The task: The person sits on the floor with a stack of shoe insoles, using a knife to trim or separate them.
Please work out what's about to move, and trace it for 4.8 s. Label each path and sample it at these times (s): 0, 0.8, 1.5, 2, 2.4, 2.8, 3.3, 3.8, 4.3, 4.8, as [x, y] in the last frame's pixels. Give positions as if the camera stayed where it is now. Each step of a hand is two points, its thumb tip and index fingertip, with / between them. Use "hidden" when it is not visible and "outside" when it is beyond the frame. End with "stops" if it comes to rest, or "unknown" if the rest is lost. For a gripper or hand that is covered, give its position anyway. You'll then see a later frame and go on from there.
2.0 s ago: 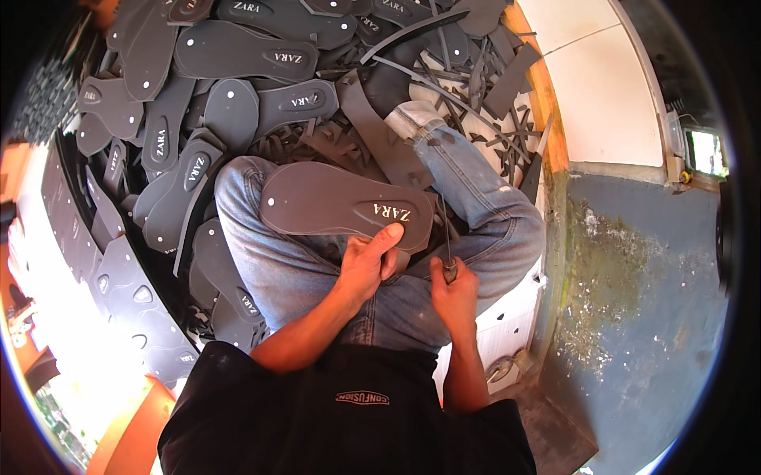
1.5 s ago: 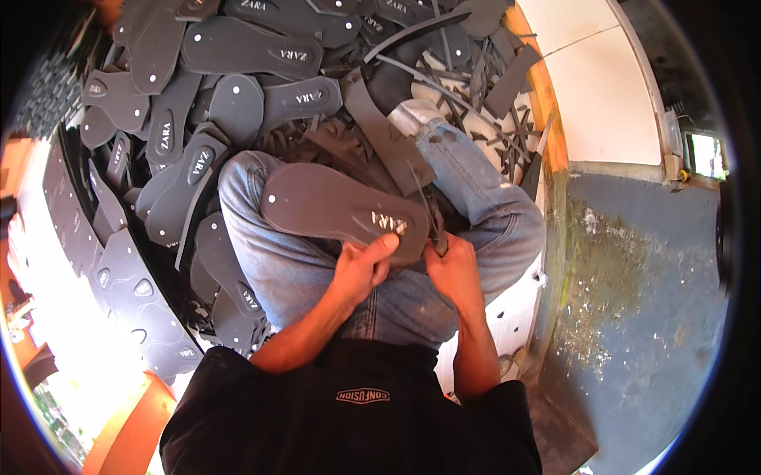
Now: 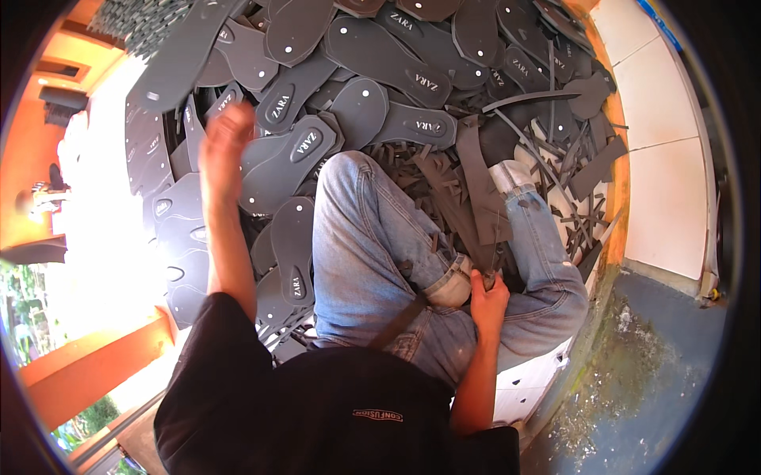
knife: [492, 264] [480, 262] [497, 268] [544, 285] [520, 265] [544, 265] [472, 330] [460, 340] [455, 337] [455, 327]
black sheet of uncut insoles: hidden [194, 244] [192, 152] [425, 199] [426, 185] [433, 197] [474, 234] [476, 236] [471, 238] [468, 238]
left hand: [233, 120]/[245, 110] [176, 248]/[163, 257] [106, 219]/[120, 203] [407, 251]/[414, 248] [319, 189]/[331, 195] [364, 217]/[366, 213] [424, 270]/[423, 282] [426, 269]/[422, 283] [423, 275]/[418, 287] [422, 276]/[417, 292]
right hand: [478, 270]/[482, 278] [470, 274]/[480, 275] [482, 269]/[484, 277] [515, 289]/[505, 293] [497, 279]/[494, 278] [509, 269]/[504, 263] [456, 350]/[458, 349] [453, 365]/[452, 358] [450, 355]/[449, 354] [449, 335]/[452, 335]

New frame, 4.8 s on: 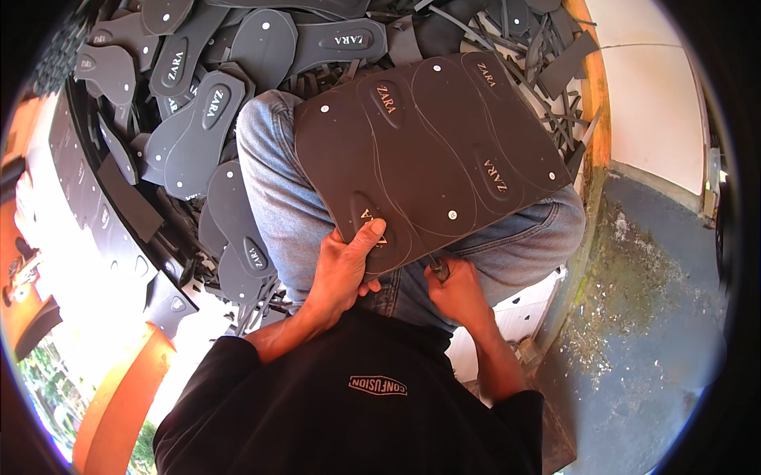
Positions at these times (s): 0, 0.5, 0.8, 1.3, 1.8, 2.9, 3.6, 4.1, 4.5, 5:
knife: [435, 261] [428, 257] hidden hidden hidden hidden [360, 75] [427, 167] [436, 236] [469, 123]
black sheet of uncut insoles: [428, 157] [427, 157] [426, 158] [428, 143] [427, 139] [424, 140] [471, 115] stops
black ZARA insole: hidden hidden hidden hidden hidden hidden [306, 213] [350, 256] [359, 265] [383, 263]
left hand: [379, 216]/[379, 236] [380, 217]/[379, 234] [382, 217]/[381, 236] [399, 206]/[402, 233] [402, 199]/[405, 229] [396, 203]/[404, 231] [303, 276]/[312, 289] [354, 168]/[357, 175] [376, 183]/[379, 194] [400, 161]/[406, 183]
right hand: [430, 272]/[434, 271] [419, 258]/[421, 246] [407, 249]/[408, 228] [392, 231]/[397, 206] [387, 220]/[393, 202] [391, 163]/[398, 149] [346, 122]/[349, 125] [389, 216]/[391, 229] [432, 245]/[443, 256] [434, 175]/[432, 187]

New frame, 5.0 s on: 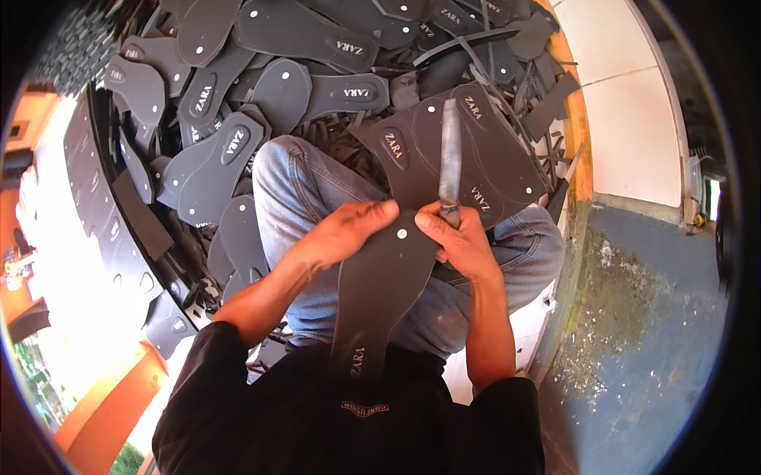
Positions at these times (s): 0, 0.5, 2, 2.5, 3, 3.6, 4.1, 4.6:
knife: [451, 166] [507, 231] [423, 264] [451, 193] [500, 214] [454, 278] [456, 224] [442, 237]
black ZARA insole: [378, 291] [394, 196] [356, 299] [365, 303] [355, 198] [377, 204] [371, 211] hidden
left hand: [392, 202]/[398, 221] [432, 215]/[435, 228] [372, 209]/[373, 220] [402, 229]/[399, 238] [417, 226]/[421, 225] [405, 231]/[410, 235] [395, 268]/[397, 269] [238, 128]/[238, 120]
right hand: [422, 212]/[420, 223] [467, 246]/[461, 262] [416, 272]/[430, 285] [424, 228]/[429, 243] [447, 234]/[443, 250] [445, 290]/[453, 306] [436, 252]/[439, 261] [428, 249]/[436, 258]

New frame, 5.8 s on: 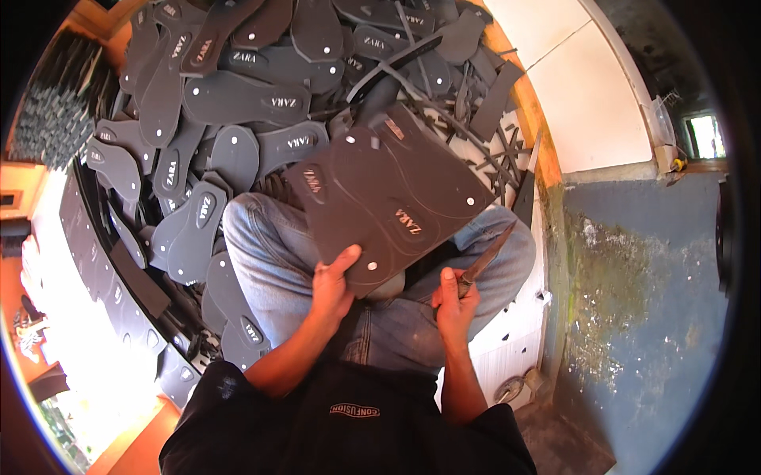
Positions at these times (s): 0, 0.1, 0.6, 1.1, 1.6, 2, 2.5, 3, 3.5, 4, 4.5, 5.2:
knife: [485, 259] [483, 268] [429, 323] [424, 325] [416, 317] [410, 311] [406, 309] hidden hidden hidden hidden [308, 158]
black sheet of uncut insoles: [390, 196] [360, 202] [375, 238] [370, 236] [359, 230] [356, 225] [351, 226] [346, 226] [344, 227] [342, 225] [347, 221] [356, 196]
left hand: [356, 249]/[356, 239] [339, 263]/[340, 252] [350, 278]/[354, 269] [347, 278]/[351, 269] [345, 280]/[347, 269] [344, 280]/[347, 271] [342, 283]/[345, 273] [341, 284]/[344, 273] [339, 284]/[343, 271] [341, 279]/[347, 269] [351, 269]/[358, 261] [277, 338]/[290, 314]
right hand: [447, 271]/[443, 279] [442, 285]/[440, 291] [427, 349]/[425, 342] [423, 347]/[421, 346] [413, 335]/[418, 338] [405, 323]/[409, 325] [396, 310]/[398, 301] [378, 293]/[378, 271] [361, 262]/[365, 243] [343, 253]/[349, 237] [333, 243]/[342, 230] [305, 186]/[290, 204]

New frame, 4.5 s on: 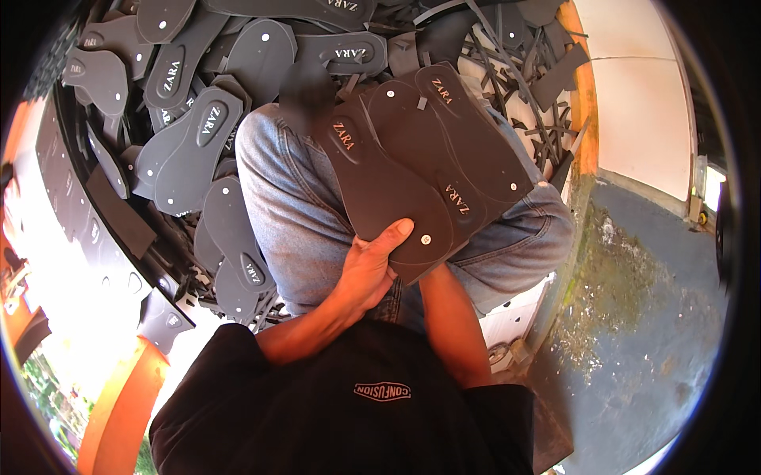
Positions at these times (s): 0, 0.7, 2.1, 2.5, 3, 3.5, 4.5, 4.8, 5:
knife: hidden [375, 74] [438, 232] [479, 132] [524, 224] [466, 260] [428, 249] [426, 244] [431, 213]
black sheet of uncut insoles: [428, 166] [448, 142] stops
black ZARA insole: hidden [322, 228] [386, 287] [401, 280] [404, 176] [389, 188] [361, 281] [367, 287] [378, 294]
left hand: [405, 220]/[408, 209] [306, 298]/[320, 265] [397, 220]/[400, 220] [390, 185]/[399, 197] [440, 211]/[444, 217] [425, 226]/[426, 232] [359, 187]/[369, 197] [385, 208]/[390, 213] [400, 218]/[404, 221]
right hand: [378, 181]/[386, 166] [364, 108]/[337, 127] [423, 235]/[435, 235] [454, 178]/[448, 194] [481, 235]/[477, 252] [457, 268]/[462, 283] [416, 260]/[428, 269] [418, 251]/[429, 259] [413, 218]/[425, 224]

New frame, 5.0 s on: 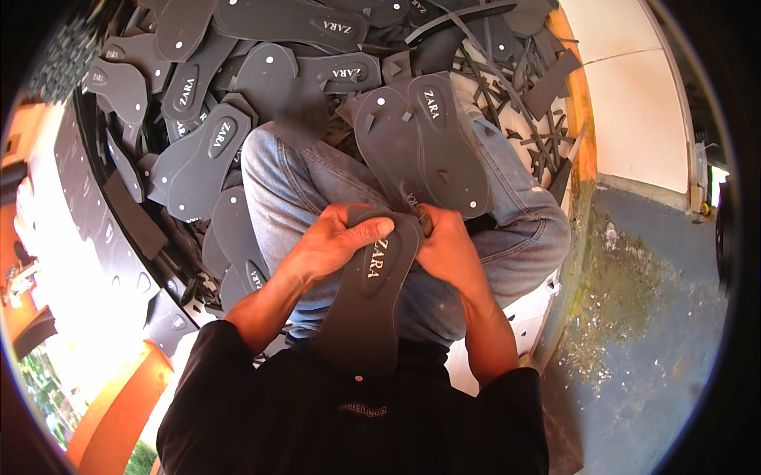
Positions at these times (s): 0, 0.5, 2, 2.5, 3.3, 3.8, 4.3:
knife: [421, 218] [532, 178] [457, 199] [498, 169] [534, 174] [553, 194] [608, 227]
black sheet of uncut insoles: [421, 148] [421, 148] [421, 148] [421, 148] [439, 158] [387, 30] [372, 42]
black ZARA insole: [367, 294] [366, 161] hidden hidden hidden hidden hidden
left hand: [387, 220]/[393, 226] [414, 212]/[417, 210] [251, 57]/[275, 55] [237, 143]/[237, 138] [359, 98]/[352, 92] [286, 74]/[295, 85] [318, 85]/[318, 81]
right hand: [404, 224]/[416, 230] [466, 202]/[458, 216] [440, 227]/[443, 239] [469, 193]/[470, 206] [500, 184]/[495, 189] [520, 188]/[512, 188] [578, 226]/[569, 229]

